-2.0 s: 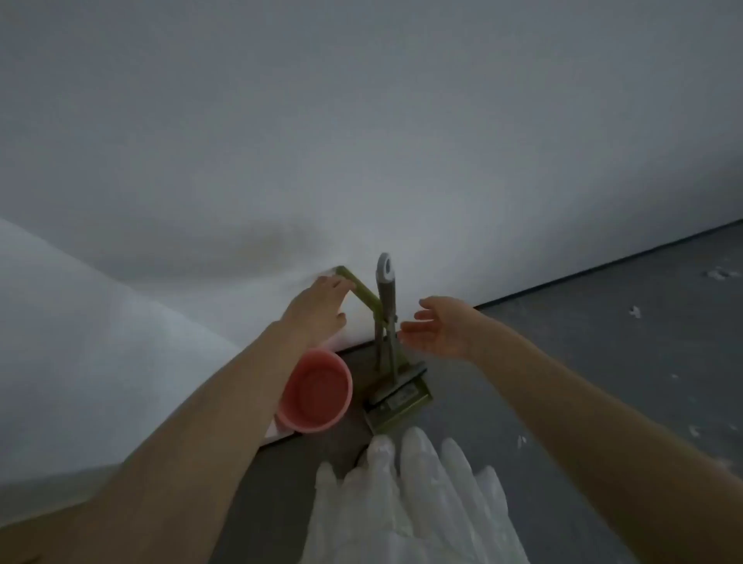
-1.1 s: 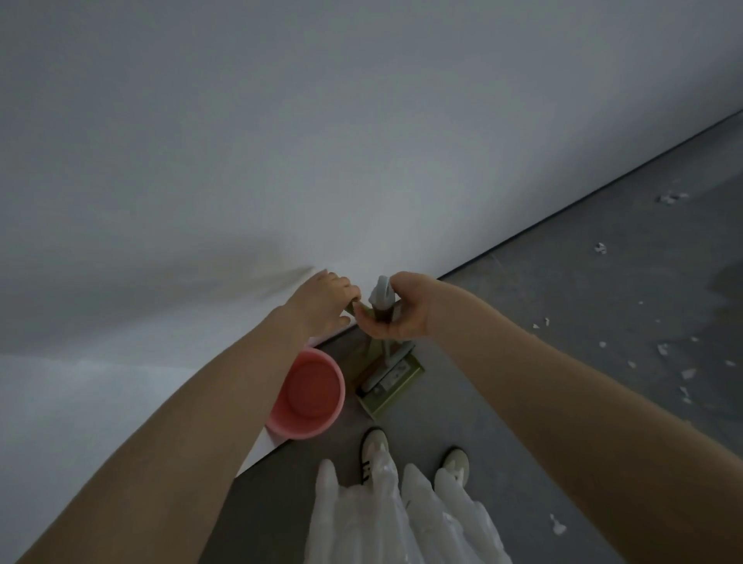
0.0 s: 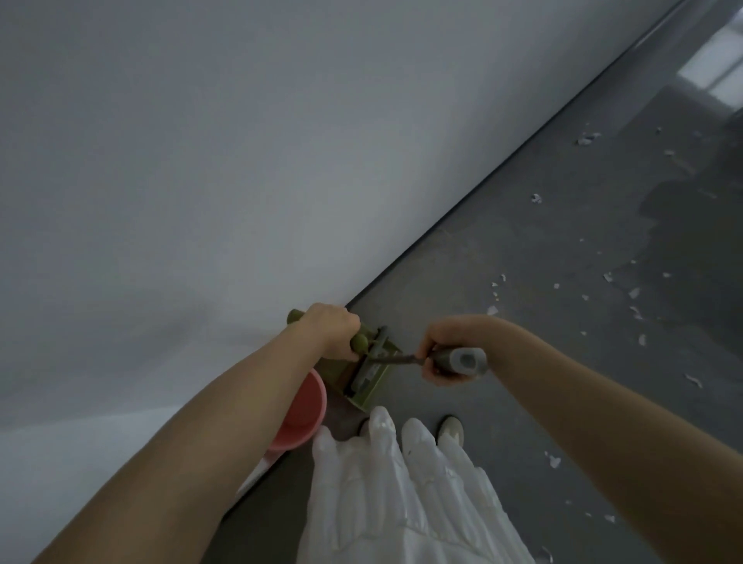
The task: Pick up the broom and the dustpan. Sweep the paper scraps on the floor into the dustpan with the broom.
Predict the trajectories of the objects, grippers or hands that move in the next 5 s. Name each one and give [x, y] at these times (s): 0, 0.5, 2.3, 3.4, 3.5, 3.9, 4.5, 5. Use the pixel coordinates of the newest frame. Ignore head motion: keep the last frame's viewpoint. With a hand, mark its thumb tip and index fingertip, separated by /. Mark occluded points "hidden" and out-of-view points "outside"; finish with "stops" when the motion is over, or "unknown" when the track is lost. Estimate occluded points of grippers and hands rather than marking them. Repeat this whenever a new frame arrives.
grey broom with black bristles: [395, 361] [453, 378] [631, 458] outside outside outside outside outside
green long-handled dustpan: [346, 372] [387, 367] [551, 428] [586, 453] [598, 464] [626, 522] outside outside
left hand: [358, 353]/[343, 337] [423, 339]/[392, 334] [608, 429]/[573, 419] [650, 469]/[609, 442] [665, 483]/[623, 454] [713, 549]/[672, 510] outside outside
right hand: [422, 365]/[422, 367] [502, 401]/[501, 404] [701, 526]/[700, 538] outside outside outside outside outside

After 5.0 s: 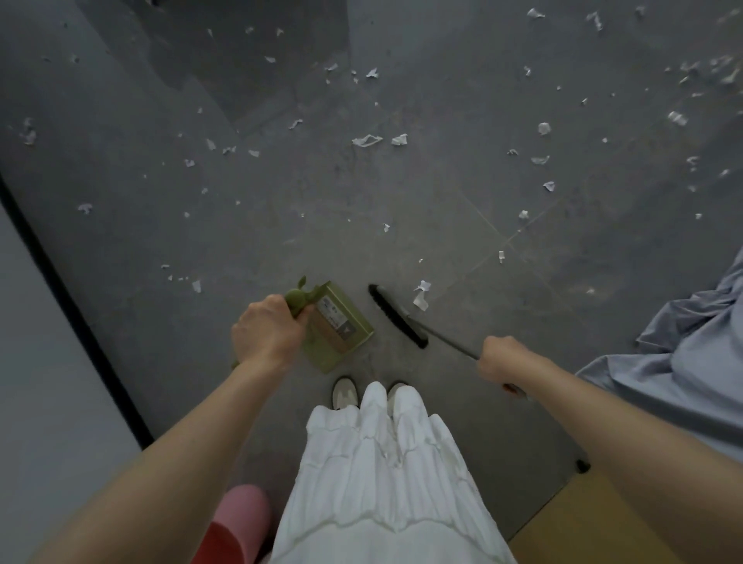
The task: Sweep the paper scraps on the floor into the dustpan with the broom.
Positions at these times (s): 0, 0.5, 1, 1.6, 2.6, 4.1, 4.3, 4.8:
grey broom with black bristles: [441, 337] [474, 306] [478, 291] [391, 185] [477, 185] [489, 196] [487, 196] [474, 194]
green long-handled dustpan: [334, 326] [355, 319] [345, 255] [305, 192] [358, 198] [381, 202] [402, 197] [443, 198]
crumpled white paper scrap: [420, 301] [420, 301] [420, 301] [351, 185] hidden [470, 262] stops
left hand: [308, 300]/[280, 315] [331, 284]/[303, 295] [325, 228]/[297, 241] [288, 168]/[264, 180] [329, 174]/[304, 192] [362, 193]/[341, 213] [384, 194]/[375, 190] [416, 196]/[413, 192]
right hand: [493, 360]/[494, 367] [514, 341]/[519, 347] [492, 318]/[490, 334] [416, 218]/[413, 230] [518, 199]/[528, 207] [523, 213]/[524, 225] [522, 216]/[522, 225] [513, 214]/[513, 223]

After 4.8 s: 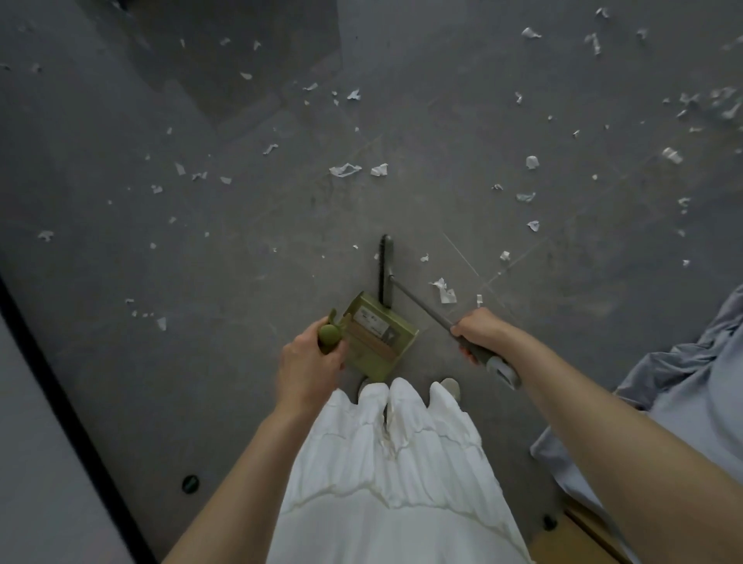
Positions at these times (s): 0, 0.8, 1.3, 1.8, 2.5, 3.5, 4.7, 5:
grey broom with black bristles: [423, 307] [600, 269] [639, 254] [587, 310] [594, 323] [657, 257] outside [705, 97]
green long-handled dustpan: [376, 337] [499, 304] [527, 302] [537, 303] [527, 315] [578, 240] [703, 119] [687, 108]
crumpled white paper scrap: [447, 295] [447, 295] [447, 295] [547, 291] [524, 305] [574, 228] [702, 108] [687, 99]
left hand: [344, 336]/[343, 328] [482, 312]/[473, 294] [509, 307]/[501, 288] [526, 292]/[514, 275] [512, 307]/[497, 289] [565, 226]/[548, 221] [686, 104]/[667, 99] [667, 96]/[656, 95]
right hand: [462, 335]/[461, 346] [645, 288]/[644, 291] [663, 280]/[673, 291] [635, 341]/[629, 355] [630, 356]/[631, 366] [706, 290]/[696, 306] outside outside/[722, 131]

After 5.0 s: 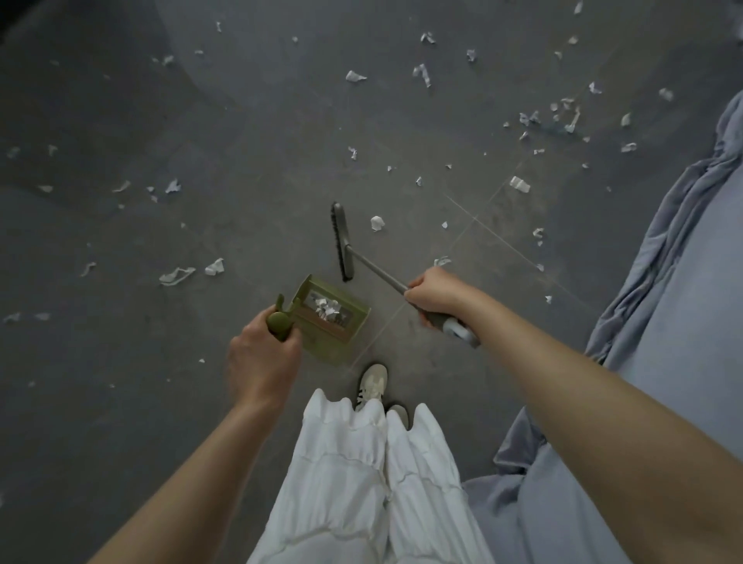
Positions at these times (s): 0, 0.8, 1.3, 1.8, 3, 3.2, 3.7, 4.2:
grey broom with black bristles: [378, 271] [487, 283] [603, 262] [698, 283] [639, 261] [611, 284] [616, 284] [577, 292]
green long-handled dustpan: [327, 320] [379, 285] [497, 263] [564, 254] [562, 251] [563, 255] [549, 262] [535, 256]
crumpled white paper scrap: [326, 308] [375, 276] [488, 257] [550, 250] [553, 248] [554, 250] hidden hidden
round white paper wad: [377, 223] [377, 223] [377, 223] [377, 223] [597, 222] [577, 244] hidden hidden
left hand: [289, 323]/[287, 312] [353, 291]/[350, 282] [471, 264]/[469, 255] [539, 252]/[535, 235] [538, 241]/[541, 234] [547, 239]/[543, 237] [531, 242]/[529, 237] [519, 234]/[517, 232]
right hand: [417, 295]/[409, 305] [511, 307]/[506, 311] [633, 303]/[623, 309] [705, 299]/[717, 309] [664, 302]/[669, 307] [632, 331]/[641, 336] [644, 323]/[660, 327] [612, 332]/[617, 341]

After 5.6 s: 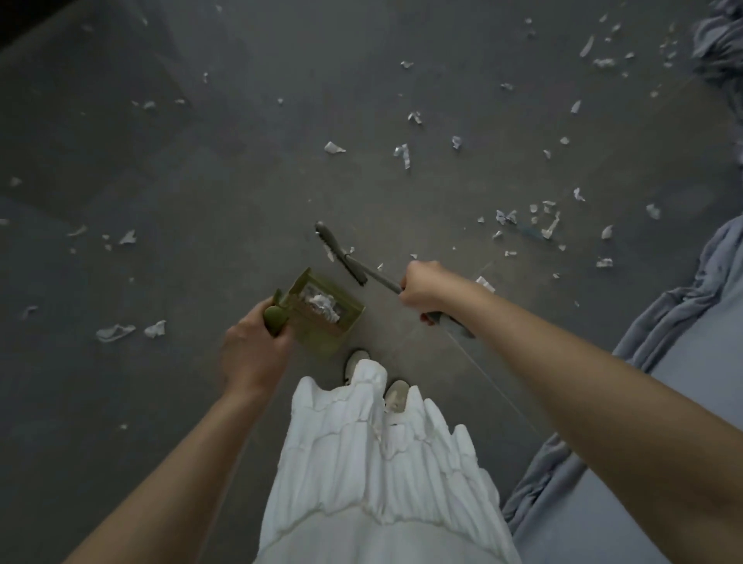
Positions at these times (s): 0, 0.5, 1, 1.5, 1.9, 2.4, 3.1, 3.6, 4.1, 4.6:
grey broom with black bristles: [376, 277] [342, 232] [459, 252] [382, 208] [308, 207] [396, 220] [587, 276] [718, 277] outside [684, 254]
green long-handled dustpan: [322, 312] [285, 264] [321, 247] [307, 250] [271, 250] [302, 245] [487, 235] [600, 236] [629, 227] [608, 204]
left hand: [289, 318]/[281, 301] [262, 270]/[255, 252] [299, 246]/[294, 227] [280, 251]/[278, 230] [245, 256]/[244, 239] [282, 242]/[281, 224] [470, 233]/[467, 215] [586, 230]/[583, 212] [611, 216]/[608, 203] [590, 193]/[593, 179]
right hand: [413, 291]/[410, 302] [378, 242]/[375, 252] [493, 266]/[488, 273] [416, 225]/[411, 236] [337, 216]/[338, 225] [429, 236]/[426, 238] [618, 297]/[613, 303] outside outside [714, 287]/[701, 295]

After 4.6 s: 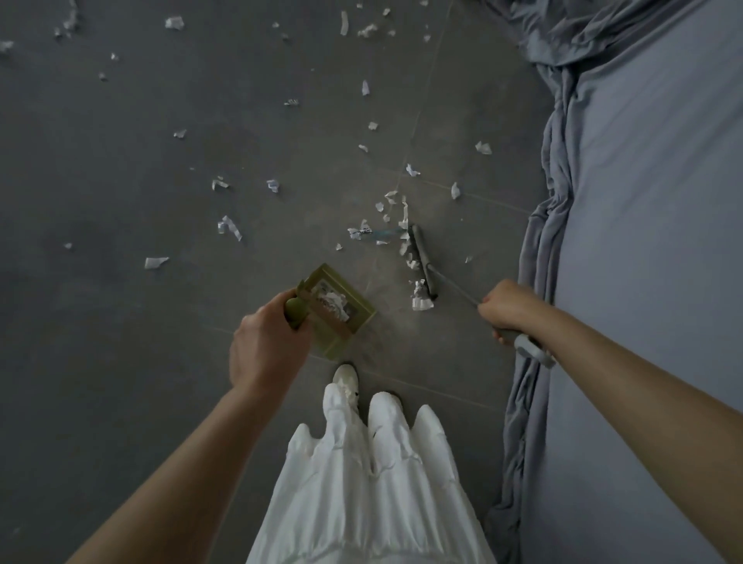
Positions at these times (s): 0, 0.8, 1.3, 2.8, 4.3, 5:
grey broom with black bristles: [454, 286] [400, 303] [454, 241] [385, 276] [363, 313] [349, 262]
green long-handled dustpan: [334, 309] [298, 302] [302, 281] [303, 303] [280, 324] [235, 334]
rectangular white paper scrap: [423, 303] [342, 274] [324, 243] hidden hidden hidden
thin blue plastic straw: [383, 235] [383, 235] [383, 235] hidden [315, 278] [306, 289]
left hand: [306, 314]/[305, 291] [270, 302]/[272, 294] [266, 281]/[268, 275] [270, 299]/[271, 290] [240, 324]/[243, 313] [188, 350]/[185, 337]
right hand: [492, 312]/[488, 323] [428, 322]/[424, 330] [476, 267]/[474, 279] [437, 297]/[435, 300] [406, 334]/[407, 346] [377, 282]/[377, 297]

